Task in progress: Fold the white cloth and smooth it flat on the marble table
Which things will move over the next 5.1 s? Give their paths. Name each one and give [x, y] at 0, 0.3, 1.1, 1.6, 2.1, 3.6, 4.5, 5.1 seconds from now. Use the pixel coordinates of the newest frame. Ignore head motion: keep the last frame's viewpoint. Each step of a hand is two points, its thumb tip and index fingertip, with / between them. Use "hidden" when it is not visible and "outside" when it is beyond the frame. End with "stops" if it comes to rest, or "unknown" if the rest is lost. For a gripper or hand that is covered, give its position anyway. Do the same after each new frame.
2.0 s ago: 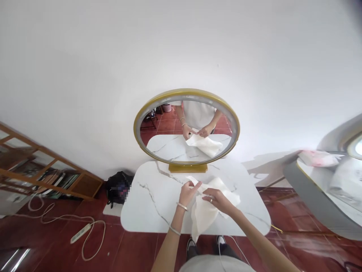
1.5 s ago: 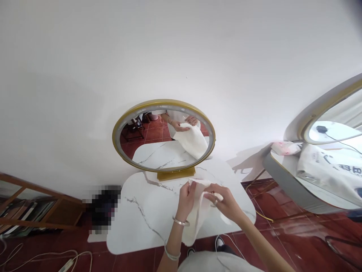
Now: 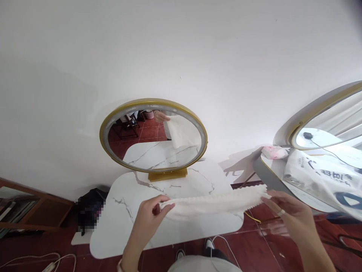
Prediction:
white cloth with scalloped edges: [214, 204] [216, 212] [208, 203] [204, 192] [205, 187] [210, 199] [150, 220] [132, 199]
left hand: [173, 202]/[169, 204] [181, 178]/[180, 180] [193, 183]/[188, 174] [194, 170]/[187, 171] [199, 166]/[198, 163] [202, 187]/[196, 178] [144, 209]/[141, 198] [129, 189]/[126, 181]
right hand: [262, 197]/[266, 194] [243, 173]/[246, 167] [206, 188]/[207, 180] [200, 176]/[199, 167] [202, 169]/[202, 161] [210, 186]/[212, 177] [154, 207]/[157, 193] [137, 188]/[138, 178]

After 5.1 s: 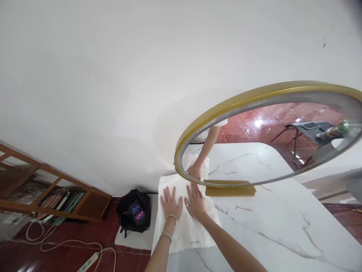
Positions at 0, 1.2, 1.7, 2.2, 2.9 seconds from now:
white cloth with scalloped edges: [184, 213] [189, 221] [183, 225] [213, 241] [280, 251]
left hand: [178, 199]/[174, 189] [184, 212]/[182, 201] [175, 230]/[172, 217] unknown
right hand: [187, 198]/[187, 186] [192, 237]/[190, 216] [187, 243]/[182, 224] [220, 263]/[212, 240] [290, 217]/[289, 222]

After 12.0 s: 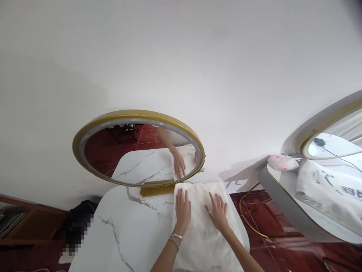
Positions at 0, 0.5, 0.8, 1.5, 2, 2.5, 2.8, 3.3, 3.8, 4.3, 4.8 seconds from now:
white cloth with scalloped edges: [204, 225] [203, 213] [205, 205] [216, 225] [217, 236] [210, 205] [210, 221] [198, 229] [144, 239] [165, 240] [140, 234]
left hand: [188, 201]/[188, 190] [190, 188]/[184, 180] [193, 181]/[187, 175] [210, 215]/[208, 199] [214, 251]/[209, 229] [205, 207]/[202, 193] [202, 220]/[197, 205] [190, 216]/[183, 200] [138, 222]/[136, 208] [160, 225]/[156, 207] [139, 219]/[136, 204]
right hand: [207, 204]/[210, 194] [196, 194]/[193, 184] [197, 186]/[195, 177] [215, 200]/[213, 189] [221, 235]/[220, 218] unknown

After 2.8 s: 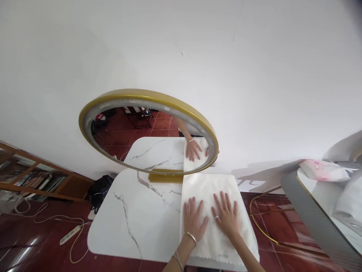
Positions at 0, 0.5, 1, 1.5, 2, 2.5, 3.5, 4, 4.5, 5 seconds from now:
white cloth with scalloped edges: [214, 218] [200, 222] [148, 218] [167, 225] [145, 214] [134, 193] [175, 235] [188, 233] [191, 146] [186, 144]
left hand: [205, 214]/[202, 199] [193, 208]/[188, 191] [145, 203]/[143, 190] [164, 210]/[161, 193] [145, 201]/[143, 187] [132, 183]/[130, 173] [169, 214]/[167, 199] [168, 198]/[171, 197] [178, 131]/[186, 121] [199, 129]/[209, 120]
right hand: [214, 207]/[215, 194] [203, 211]/[210, 197] [151, 208]/[156, 195] [168, 218]/[176, 204] [148, 206]/[151, 193] [136, 184]/[140, 174] [178, 224]/[180, 211] [206, 207]/[204, 205] [223, 160]/[230, 156] [207, 143]/[215, 140]

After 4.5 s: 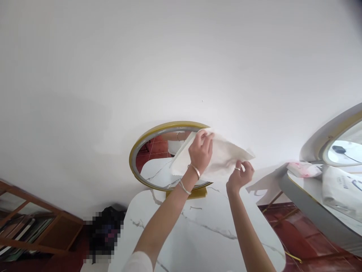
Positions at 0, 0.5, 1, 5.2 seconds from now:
white cloth with scalloped edges: [215, 154] [207, 156] [183, 145] hidden
left hand: [210, 143]/[214, 137] [219, 142]/[224, 136] [166, 132]/[168, 127] unknown
right hand: [238, 162]/[241, 160] [223, 153]/[226, 151] [186, 132]/[188, 122] unknown

